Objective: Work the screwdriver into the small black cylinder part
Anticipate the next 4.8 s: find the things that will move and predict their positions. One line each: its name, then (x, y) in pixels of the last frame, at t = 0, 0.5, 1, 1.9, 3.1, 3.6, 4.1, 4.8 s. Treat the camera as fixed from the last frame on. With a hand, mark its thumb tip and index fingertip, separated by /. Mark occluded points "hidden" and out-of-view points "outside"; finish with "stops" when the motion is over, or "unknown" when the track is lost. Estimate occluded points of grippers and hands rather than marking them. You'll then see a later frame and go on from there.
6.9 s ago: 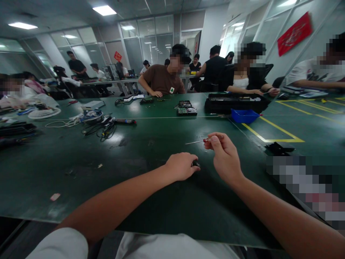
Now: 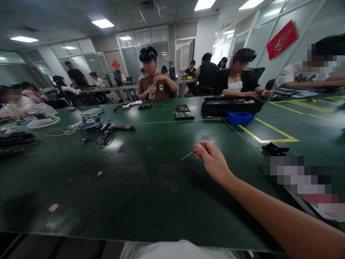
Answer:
red-handled screwdriver: (194, 151) (195, 151) (199, 144) (194, 152) (194, 157) (194, 158) (198, 150) (197, 151)
small black cylinder with silver rim: hidden (28, 160) (140, 142) (174, 158) (176, 159) stops
right hand: (197, 145)/(194, 148) (197, 144)/(194, 148) (202, 141)/(200, 142) (198, 148)/(196, 148) (195, 154)/(192, 156) (197, 152)/(193, 151) (204, 140)/(201, 146) (202, 148)/(198, 148)

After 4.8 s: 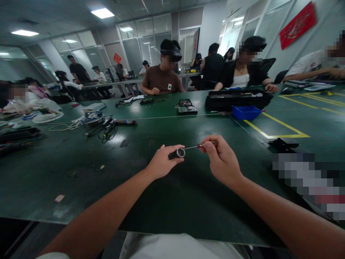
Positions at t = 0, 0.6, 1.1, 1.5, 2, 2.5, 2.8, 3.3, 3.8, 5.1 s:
right hand: (205, 142)/(201, 143) (203, 144)/(200, 146) (204, 145)/(201, 147) (206, 143)/(203, 145) (199, 146)/(199, 147) (200, 143)/(197, 145) (202, 144)/(196, 143) (208, 134)/(205, 140) (204, 139)/(201, 142) (202, 142)/(195, 138)

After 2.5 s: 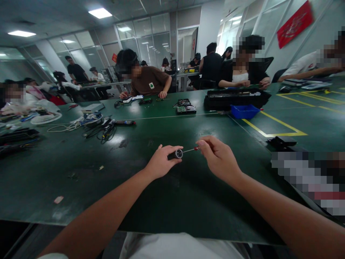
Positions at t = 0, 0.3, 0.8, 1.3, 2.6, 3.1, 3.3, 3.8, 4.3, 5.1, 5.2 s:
right hand: (199, 143)/(196, 145) (201, 143)/(194, 143) (207, 133)/(204, 140) (203, 139)/(200, 141) (201, 141)/(194, 138) (206, 134)/(203, 141) (206, 135)/(202, 141) (197, 142)/(203, 151) (198, 144)/(196, 148) (199, 142)/(194, 142) (198, 144)/(193, 139)

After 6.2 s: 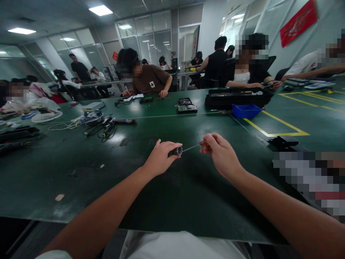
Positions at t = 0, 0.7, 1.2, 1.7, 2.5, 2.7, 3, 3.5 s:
red-handled screwdriver: (201, 144) (197, 147) (197, 147) (201, 144) (202, 141) (204, 135) stops
small black cylinder with silver rim: (178, 150) (178, 151) (177, 150) (179, 153) (175, 148) (171, 145) (184, 154) (197, 156)
left hand: (178, 155)/(182, 145) (180, 157)/(183, 146) (180, 156)/(182, 145) (181, 156)/(184, 146) (179, 153)/(179, 140) (176, 148)/(177, 140) (194, 158)/(190, 156) (202, 161)/(200, 157)
right hand: (206, 134)/(203, 140) (199, 143)/(198, 145) (200, 143)/(196, 139) (206, 134)/(203, 141) (208, 135)/(204, 139) (209, 134)/(207, 133) (209, 135)/(207, 133) (209, 137)/(207, 134)

